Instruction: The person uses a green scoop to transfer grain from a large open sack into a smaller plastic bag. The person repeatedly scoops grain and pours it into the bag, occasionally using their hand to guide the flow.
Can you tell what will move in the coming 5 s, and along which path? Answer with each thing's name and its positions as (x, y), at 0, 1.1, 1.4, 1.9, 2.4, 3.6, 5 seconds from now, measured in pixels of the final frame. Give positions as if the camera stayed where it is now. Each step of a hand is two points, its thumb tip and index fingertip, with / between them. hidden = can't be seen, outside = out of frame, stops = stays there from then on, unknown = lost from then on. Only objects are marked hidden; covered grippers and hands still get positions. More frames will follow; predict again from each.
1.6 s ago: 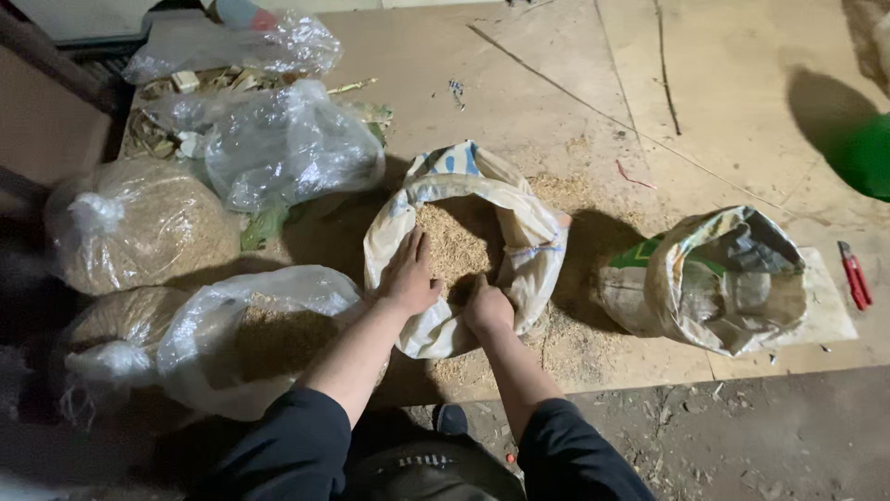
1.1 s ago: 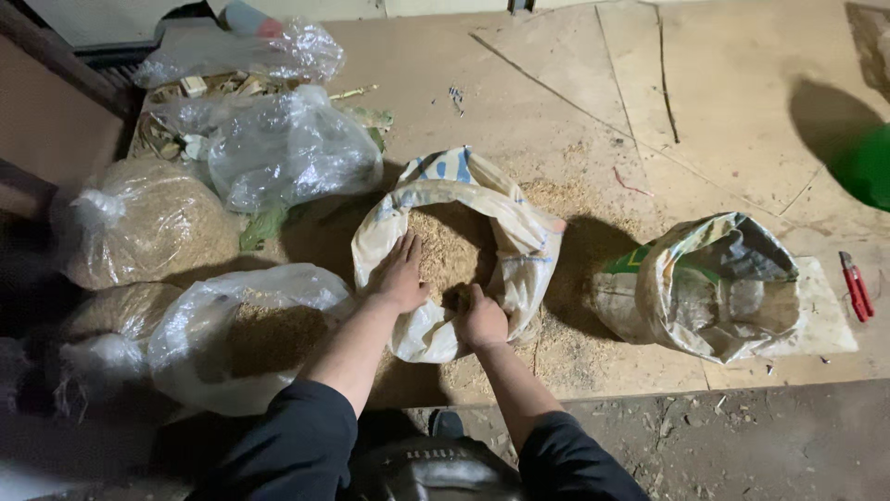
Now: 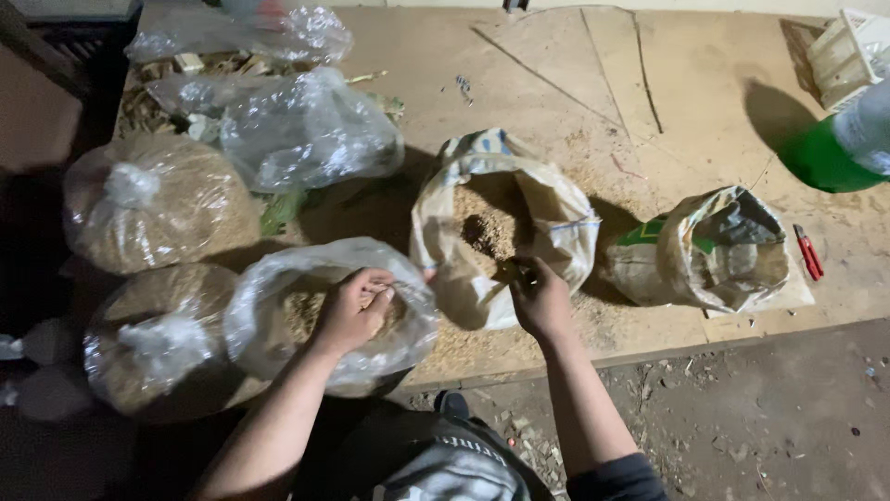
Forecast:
green plastic scoop: (498, 256) (355, 322) (363, 329) (451, 344) (525, 295) (510, 261) (388, 309)
left hand: (389, 297)/(389, 280) (321, 403)/(326, 369) (319, 399)/(329, 366) (401, 398)/(415, 371) (499, 318)/(497, 300) (500, 282)/(484, 236) (311, 318)/(314, 290)
right hand: (511, 278)/(515, 260) (372, 359)/(368, 333) (387, 372)/(383, 345) (466, 380)/(477, 363) (541, 313)/(542, 310) (512, 270)/(518, 263) (398, 335)/(410, 327)

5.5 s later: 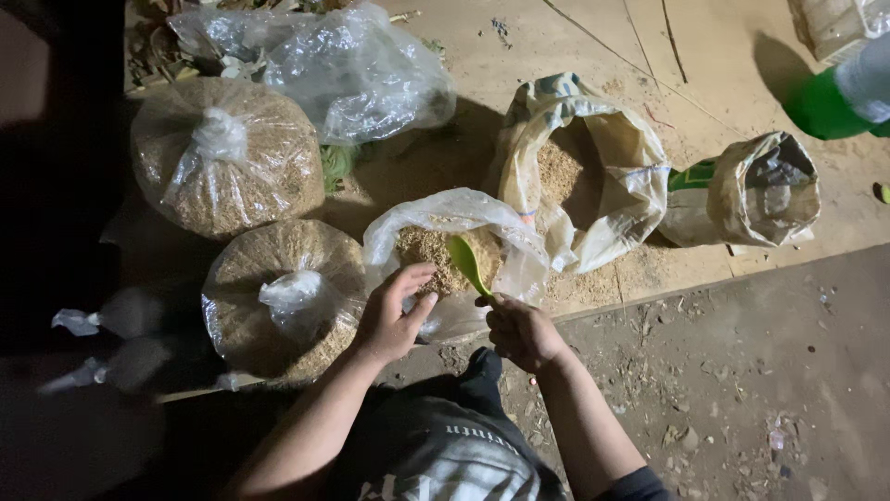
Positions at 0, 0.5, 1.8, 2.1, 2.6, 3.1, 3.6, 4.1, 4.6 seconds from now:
green plastic scoop: (470, 269) (542, 255) (586, 191) (567, 168) (552, 218) (571, 212) (585, 205) (500, 264) (445, 280)
large white woven grain sack: (583, 174) (583, 174) (564, 187) stops
left hand: (436, 295)/(432, 267) (464, 293)/(460, 267) (578, 269)/(563, 269) (616, 284)/(604, 290) (577, 218)/(563, 180) (570, 225)/(557, 178) (557, 214)/(547, 182) (425, 272)/(424, 266) (406, 307)/(404, 296)
right hand: (503, 298)/(483, 304) (557, 296)/(554, 284) (593, 232)/(602, 211) (579, 193)/(580, 179) (562, 223)/(554, 216) (579, 217)/(576, 207) (606, 216)/(596, 210) (531, 281)/(520, 269) (482, 304)/(456, 302)

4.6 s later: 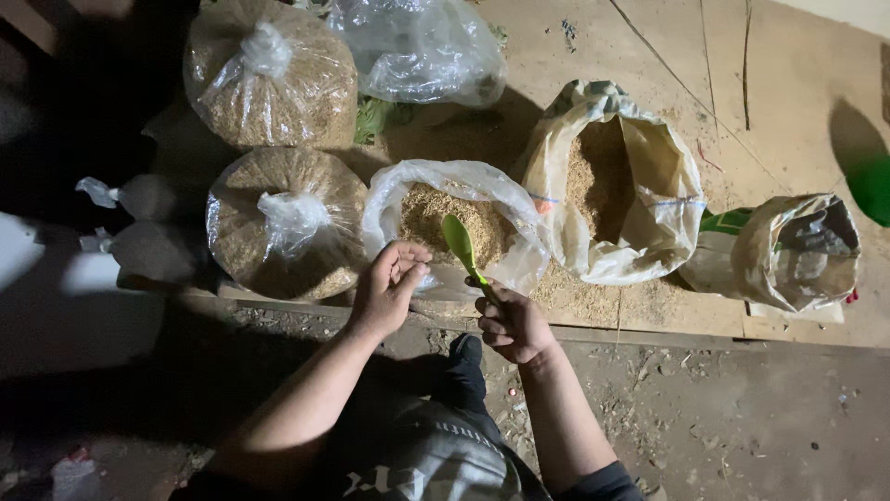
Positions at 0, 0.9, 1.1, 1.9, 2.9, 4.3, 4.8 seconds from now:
green plastic scoop: (466, 255) (628, 258) (617, 257) (596, 237) (585, 227) (588, 246) (587, 222)
left hand: (421, 267)/(422, 256) (601, 318)/(589, 324) (597, 249)/(600, 241) (587, 242)/(581, 197) (485, 242)/(486, 210) (485, 255)/(491, 224) (573, 251)/(576, 224)
right hand: (495, 288)/(470, 280) (644, 278)/(640, 266) (636, 272)/(625, 268) (592, 241)/(600, 236) (597, 254)/(600, 248) (599, 287)/(600, 273) (600, 254)/(601, 239)

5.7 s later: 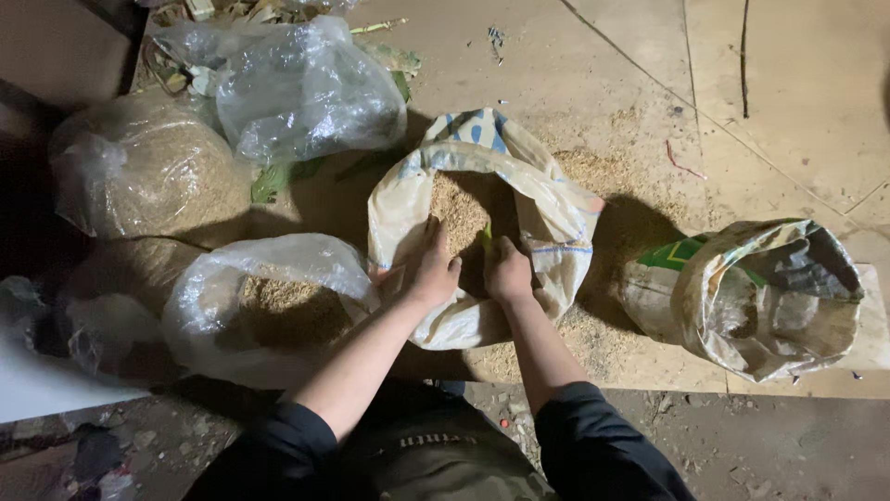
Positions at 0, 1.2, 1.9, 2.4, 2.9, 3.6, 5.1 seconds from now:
green plastic scoop: (487, 237) (469, 267) (305, 341) (273, 328) (400, 321) (468, 288) (471, 254)
left hand: (458, 261)/(439, 218) (393, 276)/(397, 234) (248, 328)/(253, 316) (225, 340)/(231, 323) (242, 340)/(250, 320) (372, 326)/(377, 306) (446, 257)/(427, 217)
right hand: (491, 250)/(493, 248) (486, 289)/(489, 273) (314, 361)/(328, 352) (297, 369)/(290, 361) (400, 368)/(418, 352) (488, 305)/(495, 312) (479, 267)/(485, 259)

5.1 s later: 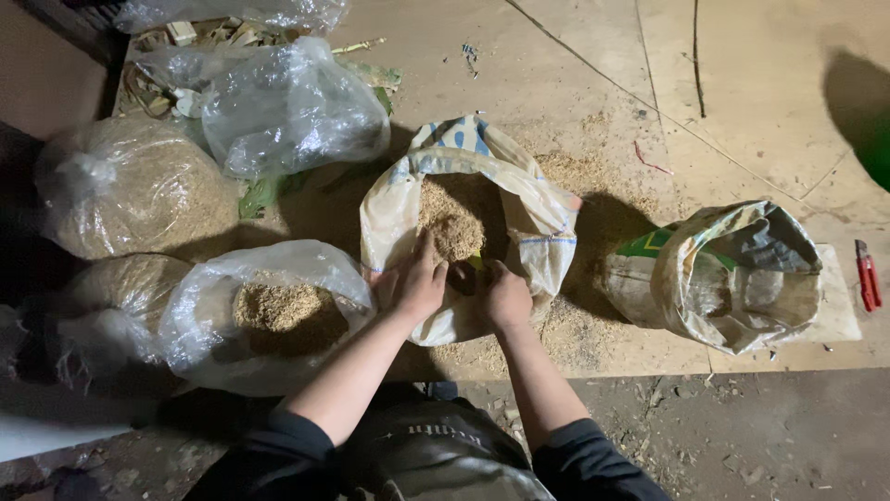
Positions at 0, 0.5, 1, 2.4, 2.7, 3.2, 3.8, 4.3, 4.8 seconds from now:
green plastic scoop: (471, 257) (422, 264) (257, 321) (370, 318) (469, 290) (477, 220) (531, 183) (591, 226) (449, 390)
large white woven grain sack: (469, 228) (469, 228) (469, 228) (469, 228) (469, 228) (453, 210) (446, 236) (462, 226) (459, 214)
left hand: (448, 262)/(427, 224) (367, 284)/(371, 259) (203, 321)/(209, 315) (292, 320)/(297, 315) (417, 355)/(415, 382) (443, 317)/(445, 300) (376, 278)/(354, 268) (377, 216)/(368, 214) (392, 392)/(385, 381)
right hand: (480, 270)/(485, 262) (438, 285)/(440, 275) (292, 347)/(310, 327) (403, 346)/(417, 336) (489, 310)/(492, 307) (500, 271)/(516, 233) (528, 228)/(550, 214) (580, 271)/(584, 269) (468, 411)/(477, 407)

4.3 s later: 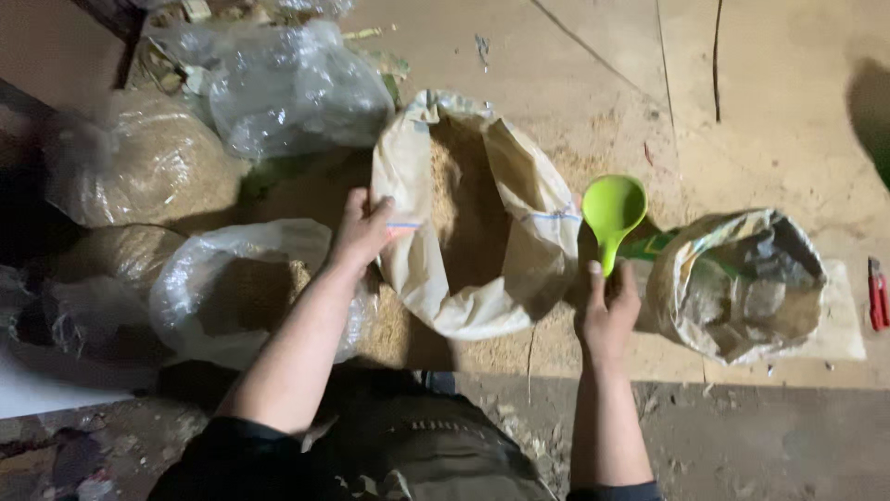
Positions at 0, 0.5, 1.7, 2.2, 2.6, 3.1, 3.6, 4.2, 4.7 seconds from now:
green plastic scoop: (612, 223) (454, 380) (406, 326) stops
large white woven grain sack: (477, 216) (475, 204) (475, 204) (492, 222) (496, 212) (494, 220) (484, 205) (485, 219) (486, 226)
left hand: (392, 200)/(384, 197) (396, 378)/(390, 366) (324, 311)/(325, 297) (427, 204)/(404, 193) (375, 157)/(401, 160) (328, 156)/(360, 169) (428, 244)/(434, 233) (410, 259)/(438, 245) (429, 241)/(406, 216)
right hand: (597, 269)/(600, 267) (472, 403)/(480, 400) (579, 304)/(592, 303) (558, 231)/(617, 190) (609, 222)/(623, 181) (672, 197)/(656, 215) (546, 271)/(530, 263) (551, 280)/(530, 262) (581, 224)/(627, 199)

